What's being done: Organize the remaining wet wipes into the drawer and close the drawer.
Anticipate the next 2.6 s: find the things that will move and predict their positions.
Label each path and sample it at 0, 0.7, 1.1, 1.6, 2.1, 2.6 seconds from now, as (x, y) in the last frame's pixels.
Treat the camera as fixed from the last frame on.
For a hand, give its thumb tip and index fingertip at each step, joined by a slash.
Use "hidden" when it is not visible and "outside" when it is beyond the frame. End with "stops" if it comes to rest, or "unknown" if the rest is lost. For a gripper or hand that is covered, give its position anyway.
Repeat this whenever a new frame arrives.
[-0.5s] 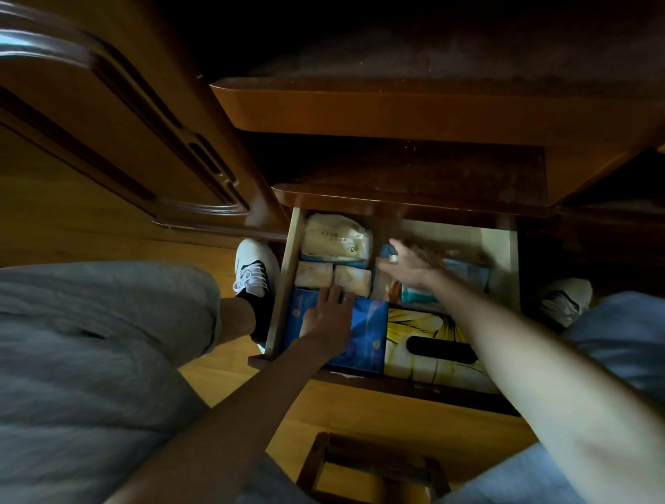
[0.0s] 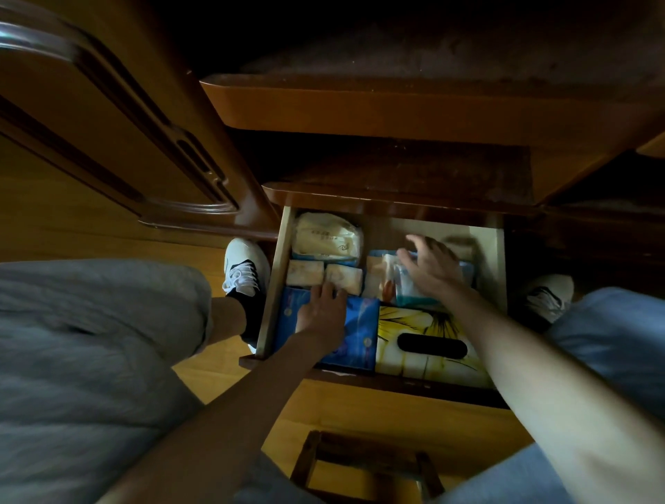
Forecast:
wooden drawer: (382, 303) (382, 303) (382, 303) (380, 303) (382, 271) (386, 232)
left hand: (347, 327)/(339, 288) (348, 327)/(342, 288) (365, 393)/(369, 337) (325, 377)/(339, 368) (333, 329)/(348, 318) (340, 247)/(352, 191)
right hand: (399, 248)/(409, 237) (411, 262)/(426, 241) (421, 346)/(427, 321) (430, 399)/(432, 387) (431, 340)/(431, 338) (435, 263)/(443, 200)

